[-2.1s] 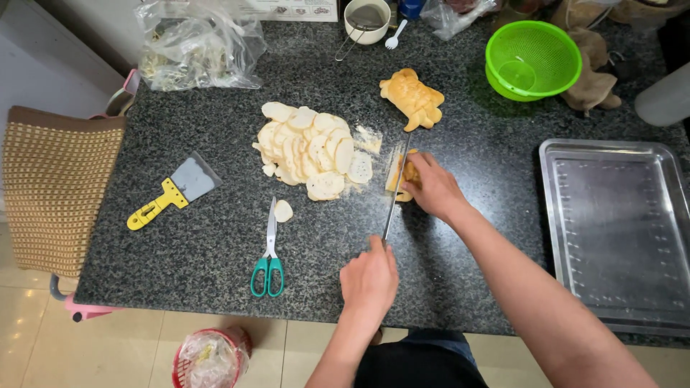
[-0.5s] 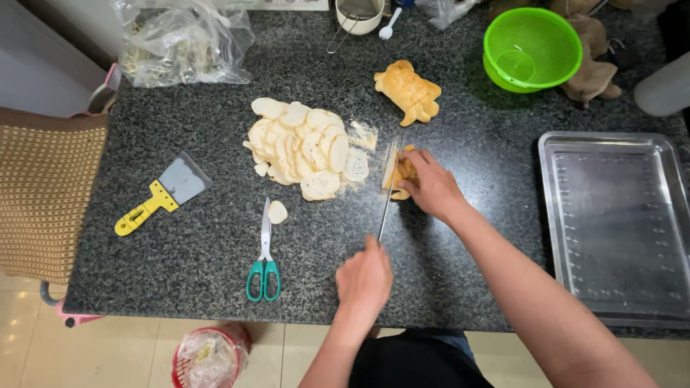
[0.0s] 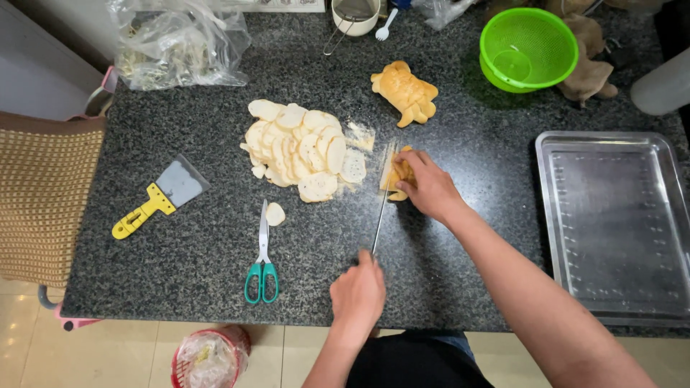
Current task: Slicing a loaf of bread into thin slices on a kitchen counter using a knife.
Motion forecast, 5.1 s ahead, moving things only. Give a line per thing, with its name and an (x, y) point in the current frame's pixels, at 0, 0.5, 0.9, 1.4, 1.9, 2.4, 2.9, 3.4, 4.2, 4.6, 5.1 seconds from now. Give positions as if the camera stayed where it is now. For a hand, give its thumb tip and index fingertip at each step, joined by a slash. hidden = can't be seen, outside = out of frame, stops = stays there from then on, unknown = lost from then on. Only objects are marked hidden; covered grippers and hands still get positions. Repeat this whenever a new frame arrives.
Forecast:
long bread knife: (383, 208) (382, 208) (381, 206) (380, 212) (381, 209) (379, 212) (379, 216) (375, 226) (365, 205) (388, 197) (392, 199)
left hand: (375, 264)/(368, 263) (374, 267)/(367, 264) (374, 265)/(369, 264) (372, 270)/(364, 269) (374, 267)/(367, 271) (372, 269)/(367, 270) (372, 273)/(368, 275) (367, 286)/(358, 282) (360, 247)/(354, 254) (382, 246)/(375, 250) (389, 248)/(381, 253)

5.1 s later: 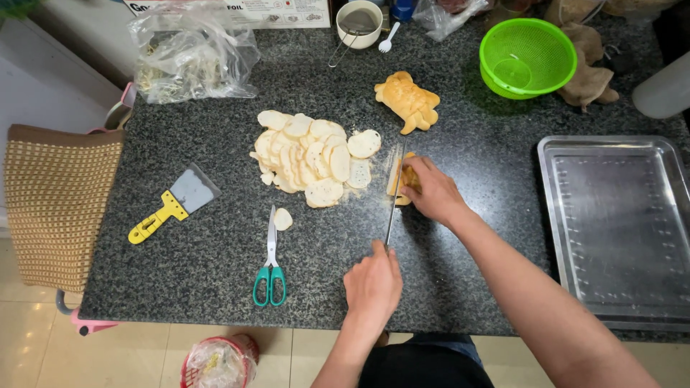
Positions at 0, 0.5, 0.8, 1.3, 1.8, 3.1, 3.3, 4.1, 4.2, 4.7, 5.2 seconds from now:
long bread knife: (394, 203) (393, 203) (395, 193) (391, 204) (388, 212) (384, 212) (387, 202) (383, 215) (386, 201) (385, 210) (381, 224)
left hand: (391, 251)/(383, 256) (389, 253)/(382, 259) (392, 247)/(383, 248) (388, 262)/(380, 264) (383, 268)/(376, 271) (376, 266)/(369, 267) (378, 251)/(376, 255) (378, 270)/(372, 275) (382, 254)/(377, 254) (379, 261)/(374, 266) (374, 281)/(366, 284)

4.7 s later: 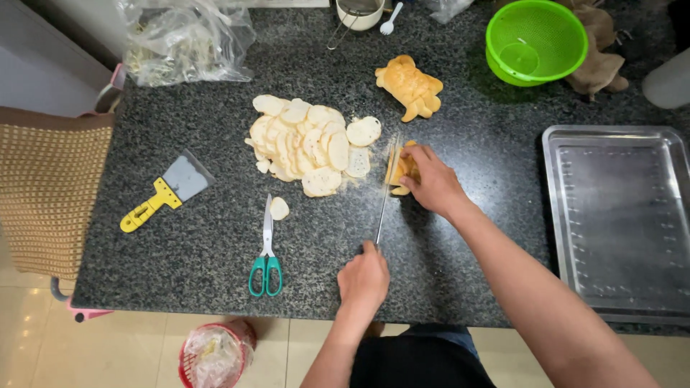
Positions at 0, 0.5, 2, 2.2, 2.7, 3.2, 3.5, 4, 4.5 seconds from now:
long bread knife: (385, 200) (381, 215) (392, 200) (392, 200) (394, 191) (394, 184) (391, 196) (392, 190) (393, 182)
left hand: (378, 252)/(373, 257) (372, 272)/(365, 275) (385, 252)/(377, 258) (387, 252)/(378, 259) (390, 245)/(381, 249) (389, 238)/(381, 240) (385, 249)/(378, 251) (387, 244)/(380, 245) (382, 234)/(376, 232)

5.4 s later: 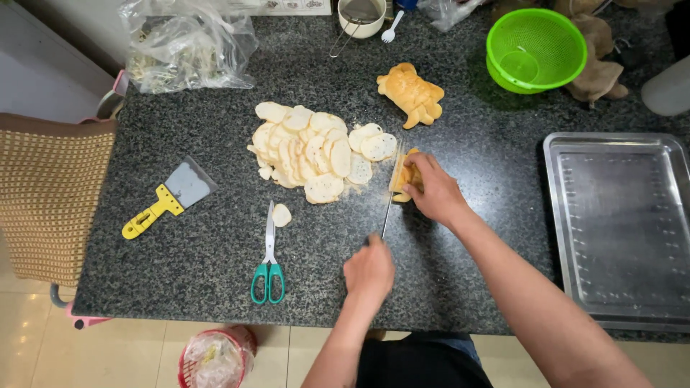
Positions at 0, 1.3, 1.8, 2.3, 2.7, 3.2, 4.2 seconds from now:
long bread knife: (391, 194) (378, 236) (361, 219) (394, 205) (394, 207) (392, 211) (394, 193)
thin bread slice: hidden (391, 174) (359, 165) stops
left hand: (381, 250)/(377, 248) (368, 297)/(360, 299) (355, 273)/(348, 275) (388, 257)/(378, 259) (388, 260)/(377, 260) (388, 267)/(378, 269) (385, 245)/(382, 251)

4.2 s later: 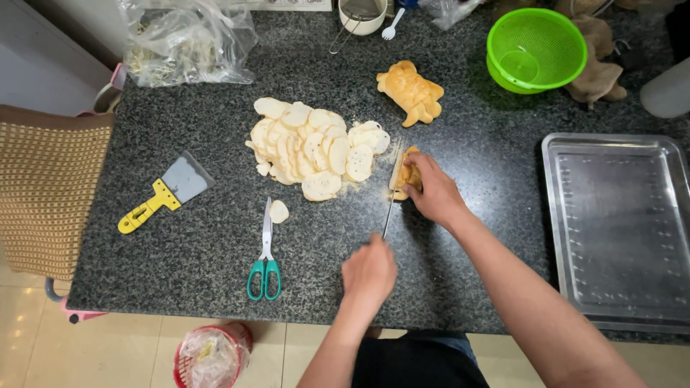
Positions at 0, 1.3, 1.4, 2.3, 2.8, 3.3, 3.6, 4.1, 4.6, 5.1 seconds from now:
long bread knife: (394, 193) (387, 208) (389, 192) (389, 202) (385, 213) (361, 224) (357, 211) (394, 203) stops
left hand: (383, 244)/(380, 251) (380, 266)/(373, 266) (382, 245)/(376, 246) (381, 252)/(374, 257) (378, 267)/(370, 269) (355, 278)/(351, 284) (354, 262)/(348, 260) (388, 254)/(378, 253) stops

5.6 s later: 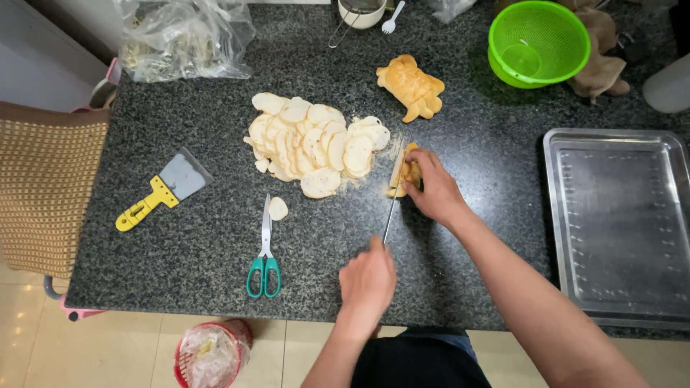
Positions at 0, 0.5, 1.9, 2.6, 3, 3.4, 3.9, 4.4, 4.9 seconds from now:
long bread knife: (394, 198) (391, 204) (387, 210) (390, 190) (390, 192) (386, 208) (382, 217) (349, 208) (349, 208)
thin bread slice: hidden hidden hidden hidden hidden hidden (380, 167) (363, 167) (347, 163)
left hand: (388, 252)/(381, 253) (383, 261)/(377, 261) (377, 267)/(370, 265) (380, 244)/(376, 240) (381, 246)/(375, 247) (379, 265)/(372, 263) (373, 275)/(364, 271) (348, 257)/(342, 263) (346, 255)/(343, 261)

